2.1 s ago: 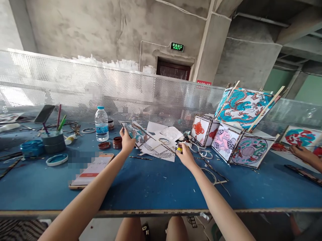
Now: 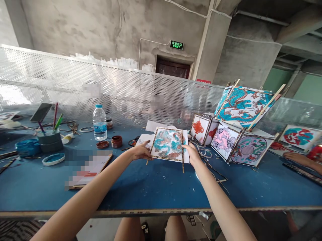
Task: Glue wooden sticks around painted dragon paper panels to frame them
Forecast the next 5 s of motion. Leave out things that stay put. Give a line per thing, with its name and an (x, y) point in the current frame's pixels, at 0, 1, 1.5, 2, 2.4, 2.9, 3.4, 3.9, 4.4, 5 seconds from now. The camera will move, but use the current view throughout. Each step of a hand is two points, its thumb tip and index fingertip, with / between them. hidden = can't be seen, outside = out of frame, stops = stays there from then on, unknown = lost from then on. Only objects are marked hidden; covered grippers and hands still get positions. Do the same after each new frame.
stick-framed dragon panel: (168, 145) (175, 151) (160, 167) (159, 165) (159, 165) (159, 165) (159, 165) (159, 165) (163, 168) (165, 168)
thin dark wooden stick: hidden hidden hidden (187, 157) (187, 156) (186, 132) (165, 147) (175, 149) (168, 147) (176, 152)
left hand: (153, 157)/(150, 140) (146, 134)/(148, 141) (144, 153)/(146, 140) (142, 145)/(141, 137) (141, 147)/(142, 140) (141, 148)/(143, 140) (156, 148)/(158, 143) (147, 148)/(148, 144) (151, 154)/(147, 141) (152, 154)/(155, 140)
right hand: (182, 145)/(182, 142) (150, 151)/(155, 143) (183, 140)/(184, 143) (187, 159)/(188, 157) (190, 156)/(191, 156) (194, 142)/(193, 142) (172, 151)/(174, 152) (184, 143)/(184, 146) (173, 155)/(172, 156) (185, 155)/(182, 155)

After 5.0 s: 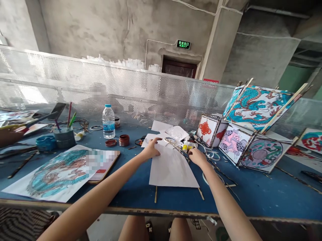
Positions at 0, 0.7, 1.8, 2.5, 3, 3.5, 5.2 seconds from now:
stick-framed dragon panel: (172, 168) (167, 126) (163, 138) stops
painted dragon paper sheet: (59, 174) (59, 174) (96, 186) (161, 171) (179, 171) (174, 146) (165, 176)
left hand: (159, 154)/(162, 139) (161, 129)/(174, 124) (120, 187)/(132, 170) (168, 184)/(180, 174) (176, 188)/(186, 175) unknown
right hand: (191, 156)/(189, 156) (188, 156)/(188, 157) (186, 157)/(187, 158) (181, 146)/(179, 154) (184, 157)/(179, 148) (188, 144)/(188, 141) (197, 153)/(197, 152)

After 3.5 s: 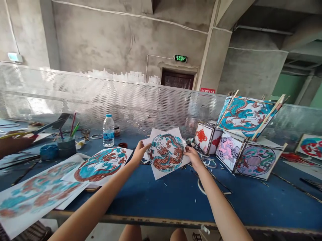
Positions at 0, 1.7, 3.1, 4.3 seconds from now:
painted dragon paper sheet: (166, 153) (154, 188) stops
small glue bottle with yellow label: (181, 156) (181, 156) (178, 154) (155, 150)
right hand: (183, 151)/(183, 149) (194, 160)/(194, 160) (180, 159)/(177, 154) (155, 149)/(155, 148)

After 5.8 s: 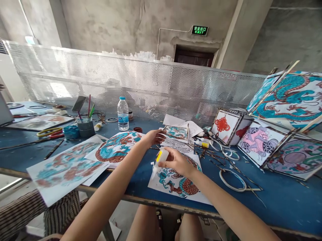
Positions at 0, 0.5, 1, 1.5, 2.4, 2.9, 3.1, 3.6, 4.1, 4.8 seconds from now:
small glue bottle with yellow label: (162, 157) (160, 161) (160, 161) (162, 156) (168, 147) (169, 144) (170, 143) (171, 137) (174, 136) (171, 137)
left hand: (162, 130)/(166, 134) (165, 130)/(166, 135) (166, 130)/(166, 135) (166, 130)/(167, 135) (165, 129)/(166, 134) (165, 129)/(167, 134) (164, 129)/(166, 133) (163, 130)/(164, 132) (159, 144)/(161, 140) (159, 147)/(163, 141)
right hand: (158, 166)/(160, 158) (155, 171)/(160, 161) (154, 172)/(159, 163) (157, 164)/(161, 157) (163, 151)/(167, 147) (164, 146)/(169, 144) (165, 145)/(169, 143) (166, 140)/(171, 139) (170, 138)/(174, 137) (167, 139)/(171, 138)

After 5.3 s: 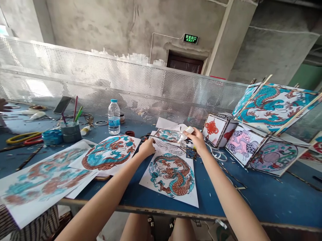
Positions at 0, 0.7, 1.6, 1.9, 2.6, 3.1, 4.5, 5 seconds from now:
small glue bottle with yellow label: (187, 133) (199, 173) (195, 181) (194, 178) (195, 169) (195, 159) (194, 167) (195, 190)
left hand: (151, 148)/(155, 144) (152, 153)/(156, 145) stops
right hand: (184, 131)/(186, 130) (194, 177)/(194, 170) (188, 185)/(190, 181) (188, 182)/(191, 179) (189, 171)/(191, 170) (190, 160)/(193, 159) (190, 169)/(193, 167) (190, 193)/(193, 190)

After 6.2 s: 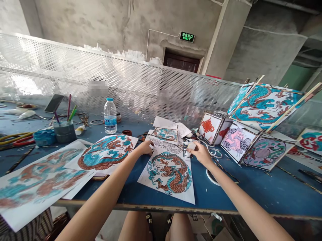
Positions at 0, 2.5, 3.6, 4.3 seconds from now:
painted dragon paper sheet: (169, 173) (166, 152) (166, 167) (169, 174)
small glue bottle with yellow label: (191, 148) (228, 155) stops
thin mottled wooden stick: hidden (196, 154) (208, 140) (203, 185)
left hand: (150, 154)/(153, 146) (151, 139)/(150, 138) (153, 146)/(155, 140) (157, 147)/(159, 141)
right hand: (187, 148)/(189, 147) (199, 156)/(196, 154) (216, 146)/(213, 144) (217, 203)/(209, 197)

